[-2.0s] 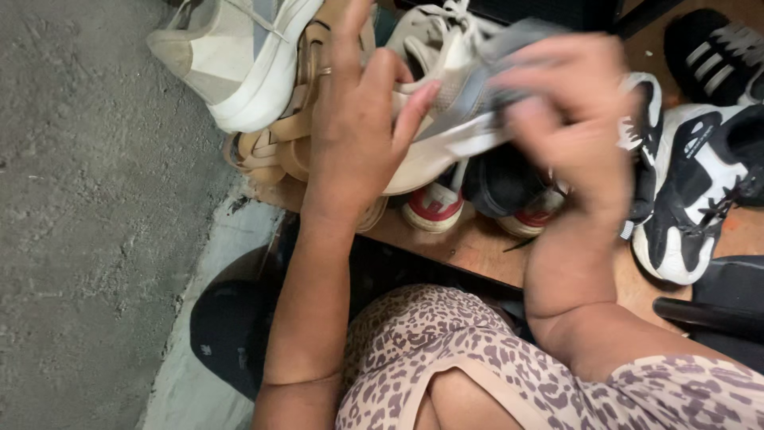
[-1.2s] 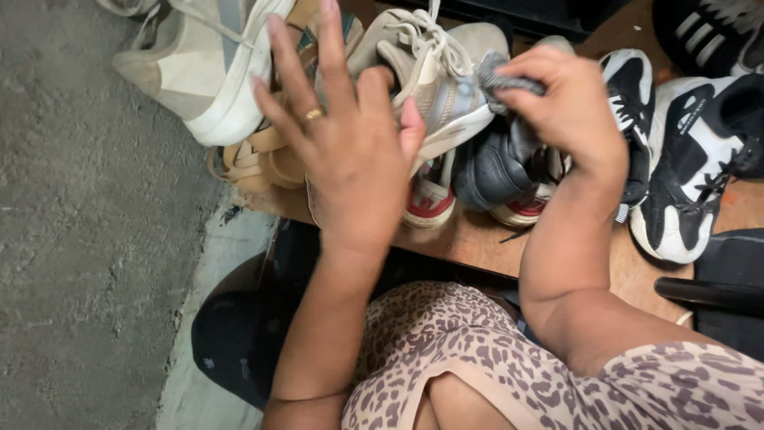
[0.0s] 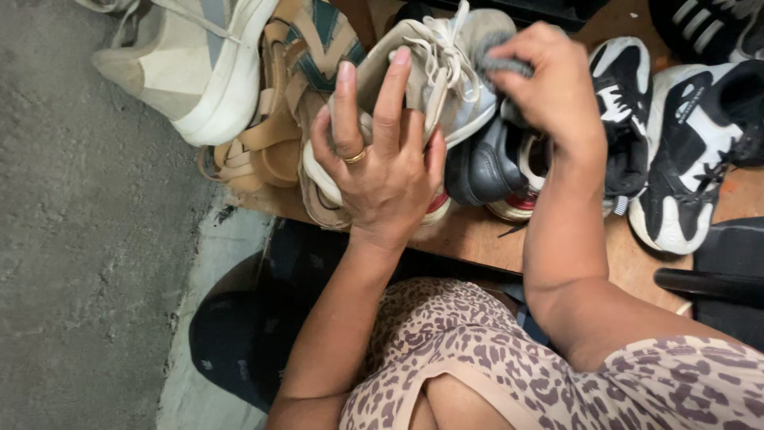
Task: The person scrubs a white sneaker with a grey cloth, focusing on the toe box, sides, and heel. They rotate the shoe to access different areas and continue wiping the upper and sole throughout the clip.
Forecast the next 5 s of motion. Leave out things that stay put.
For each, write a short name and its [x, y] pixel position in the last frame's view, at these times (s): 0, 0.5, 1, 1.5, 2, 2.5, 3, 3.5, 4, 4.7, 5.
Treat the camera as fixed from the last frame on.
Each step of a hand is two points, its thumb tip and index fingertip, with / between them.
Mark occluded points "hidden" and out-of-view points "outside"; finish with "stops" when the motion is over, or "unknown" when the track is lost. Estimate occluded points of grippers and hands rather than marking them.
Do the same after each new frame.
white sneaker with pale blue stripes: [420, 102] [422, 100] [435, 97] [423, 118] [422, 119] [415, 129] [419, 120] [417, 116] [426, 118] [417, 114] [417, 118]
grey cloth: [501, 66] [511, 86] [510, 67] [511, 17] [506, 32] [412, 102] [394, 130] [394, 130] [548, 54] [519, 75] [386, 107]
left hand: [424, 127]/[409, 133] [430, 150]/[414, 154] [439, 182]/[420, 75] [428, 173]/[434, 134] [434, 180]/[439, 158] [435, 188]/[436, 162] [432, 184]/[430, 169] [431, 183]/[429, 169] [429, 184]/[431, 162] [425, 186]/[425, 161] [423, 187]/[425, 163]
right hand: [502, 77]/[502, 55] [504, 92]/[503, 69] [492, 70]/[495, 44] [505, 21]/outside [519, 39]/[500, 10] [445, 119]/[413, 100] [431, 151]/[397, 134] [416, 156]/[382, 139] [569, 82]/[532, 65] [553, 94]/[512, 72] [400, 123]/[371, 107]

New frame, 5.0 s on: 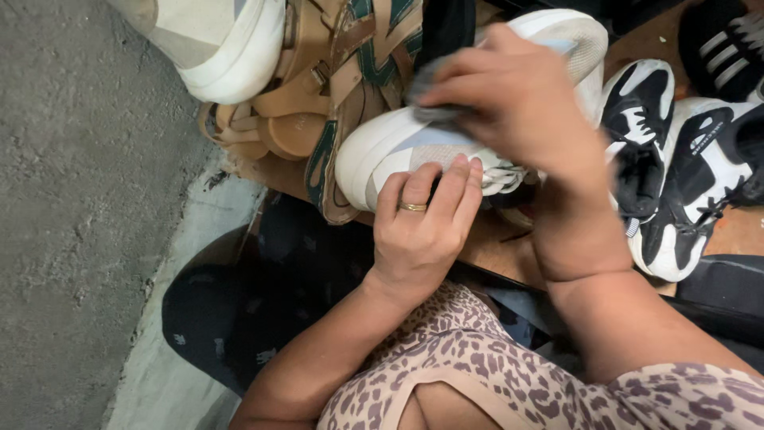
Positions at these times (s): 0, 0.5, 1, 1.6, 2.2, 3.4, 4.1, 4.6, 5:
white sneaker with pale blue stripes: [472, 113] [472, 111] [468, 116] [458, 80] [431, 70] [438, 61] [437, 39] [409, 58] [403, 57]
grey cloth: [439, 96] [617, 49] [458, 66] [537, 27] [499, 41] [502, 83] [434, 87] [440, 78] [397, 74]
left hand: [461, 187]/[470, 161] [460, 190]/[470, 163] [463, 185]/[473, 155] [457, 54]/outside [437, 31]/outside [438, 26]/outside [430, 17]/outside outside/[344, 10] outside
right hand: [449, 115]/[425, 92] [609, 66]/[595, 39] [468, 86]/[458, 71] [536, 35]/[541, 8] [509, 55]/[491, 26] [518, 89]/[502, 66] [464, 114]/[438, 79] [456, 102]/[435, 79] [419, 111]/[392, 90]

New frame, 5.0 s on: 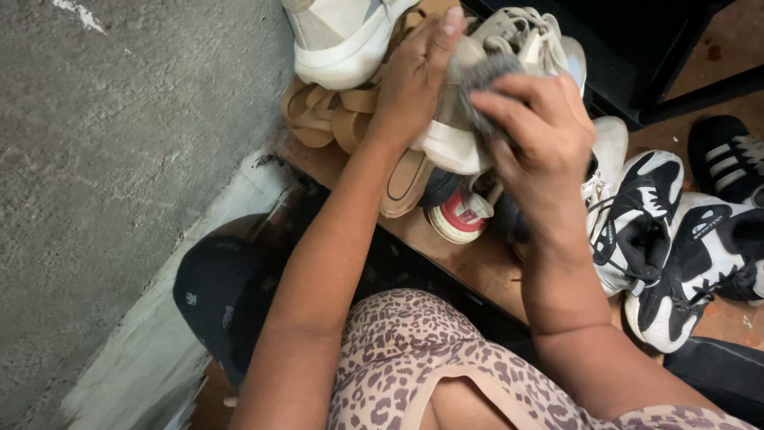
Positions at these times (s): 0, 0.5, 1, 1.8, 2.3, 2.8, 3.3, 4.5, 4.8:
white sneaker with pale blue stripes: [489, 81] [522, 96] [575, 104] [714, 206] [727, 233] [715, 168] [712, 157] [713, 113] [713, 113]
white sneaker with pale blue stripes: [340, 33] [340, 33] [340, 33] [340, 33] [340, 33] [340, 33] [340, 33] outside outside
grey cloth: [489, 90] [559, 86] [627, 103] [739, 289] [739, 304] [722, 223] [697, 190] [573, 52] [721, 67]
left hand: [452, 19]/[465, 31] [510, 30]/[521, 36] [603, 36]/[598, 68] outside outside [668, 163]/[722, 116] [658, 175]/[707, 134] outside outside
right hand: [495, 126]/[485, 100] [560, 99]/[553, 67] [618, 130]/[634, 108] [663, 272]/[739, 234] [721, 268]/[759, 263] [738, 196]/outside [698, 164]/[730, 150] [611, 39]/outside outside

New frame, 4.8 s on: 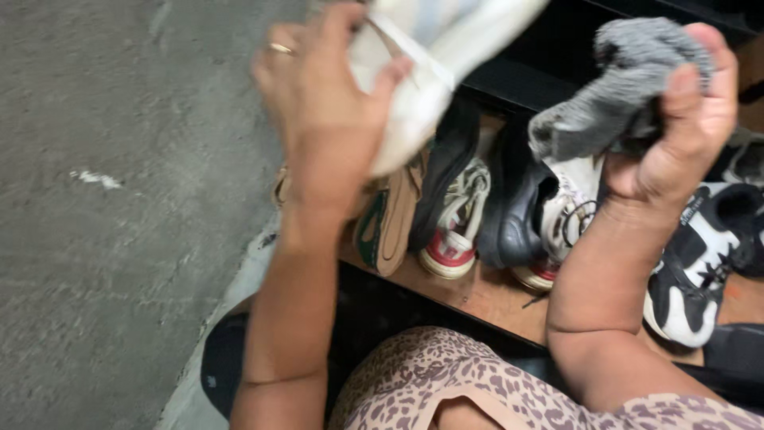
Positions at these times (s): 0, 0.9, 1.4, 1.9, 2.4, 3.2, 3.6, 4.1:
white sneaker with pale blue stripes: [424, 54] [491, 134] [492, 132] [484, 136] [479, 140] [472, 141] [470, 147] [486, 141]
grey cloth: [621, 84] [551, 103] [558, 121] [513, 153] [510, 151] [480, 168] [490, 158] [568, 117]
left hand: [404, 74]/[365, 31] [466, 142]/[443, 128] [474, 148]/[452, 140] [462, 147]/[441, 139] [462, 148]/[438, 134] [454, 145]/[436, 132] [451, 147]/[438, 133] [454, 148]/[444, 135]
right hand: [672, 73]/[684, 43] [526, 133]/[532, 104] [565, 122]/[563, 96] [506, 163]/[500, 147] [508, 157]/[501, 144] [489, 189]/[472, 179] [494, 175]/[481, 163] [576, 84]/[587, 84]

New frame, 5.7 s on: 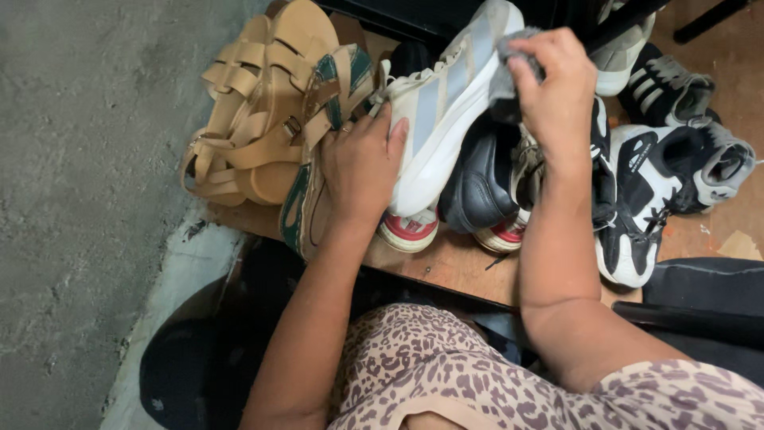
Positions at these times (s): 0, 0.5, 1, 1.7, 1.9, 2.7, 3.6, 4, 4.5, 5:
white sneaker with pale blue stripes: [448, 105] [448, 103] [444, 105] [427, 103] [422, 106] [415, 106] [418, 113] [416, 111] [423, 111] [534, 89]
grey cloth: [513, 69] [525, 52] [515, 67] [420, 152] [441, 153] [407, 154] [459, 93] [429, 127] [442, 119] [676, 18]
left hand: [405, 125]/[389, 108] [404, 124]/[390, 106] [405, 123]/[391, 106] [394, 118]/[382, 103] [394, 118]/[382, 103] [389, 112]/[385, 110] [386, 113]/[382, 114] [385, 115]/[383, 114] [391, 129]/[377, 106] [472, 103]/[432, 5]
right hand: [521, 63]/[522, 47] [530, 43]/[534, 24] [520, 32]/[536, 22] [429, 170]/[417, 156] [435, 151]/[423, 139] [417, 178]/[396, 172] [463, 121]/[451, 112] [450, 151]/[435, 139] [441, 140]/[437, 129] [627, 55]/[636, 33]

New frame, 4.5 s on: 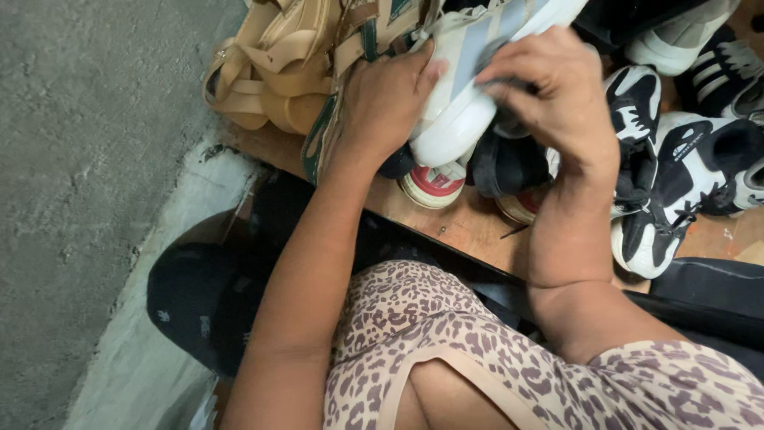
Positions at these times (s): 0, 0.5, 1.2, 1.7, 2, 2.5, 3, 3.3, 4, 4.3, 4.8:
white sneaker with pale blue stripes: [480, 60] [635, 37] outside outside outside outside outside outside outside outside outside
grey cloth: [501, 69] outside outside outside outside outside outside [506, 56] [497, 46] outside outside
left hand: [441, 73]/[429, 46] [577, 27]/outside outside outside outside outside outside outside outside outside outside
right hand: [495, 95]/[493, 80] [754, 16]/outside outside outside outside outside outside [494, 84]/[489, 52] [488, 21]/[514, 19] outside outside

